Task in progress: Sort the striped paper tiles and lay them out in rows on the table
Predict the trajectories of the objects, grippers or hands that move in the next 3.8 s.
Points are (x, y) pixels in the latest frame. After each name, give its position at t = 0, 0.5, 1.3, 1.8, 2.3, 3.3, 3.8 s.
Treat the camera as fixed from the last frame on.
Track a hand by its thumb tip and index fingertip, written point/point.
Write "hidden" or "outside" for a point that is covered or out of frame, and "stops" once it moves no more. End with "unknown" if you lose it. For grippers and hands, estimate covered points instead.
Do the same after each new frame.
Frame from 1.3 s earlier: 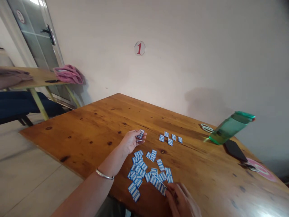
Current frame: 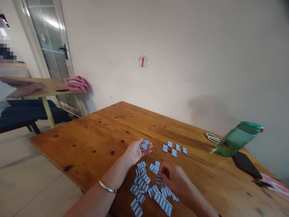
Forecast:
small stack of blue-striped paper tiles: (145, 145) (151, 149) (156, 150) (158, 151) (158, 151) (150, 144) (149, 143)
blue-striped paper tile: (159, 180) (159, 152) (158, 149) (161, 148) (159, 149) (148, 140) (147, 140)
left hand: (143, 140)/(147, 142) (151, 149)/(150, 147) (157, 151)/(157, 150) (162, 154)/(161, 154) (162, 151)/(161, 151) (150, 142)/(150, 142) (148, 142)/(148, 141)
right hand: (163, 173)/(160, 175) (160, 154)/(161, 155) (159, 151)/(160, 158) (162, 151)/(161, 156) (160, 152)/(161, 159) (166, 156)/(163, 156) (153, 167)/(151, 165)

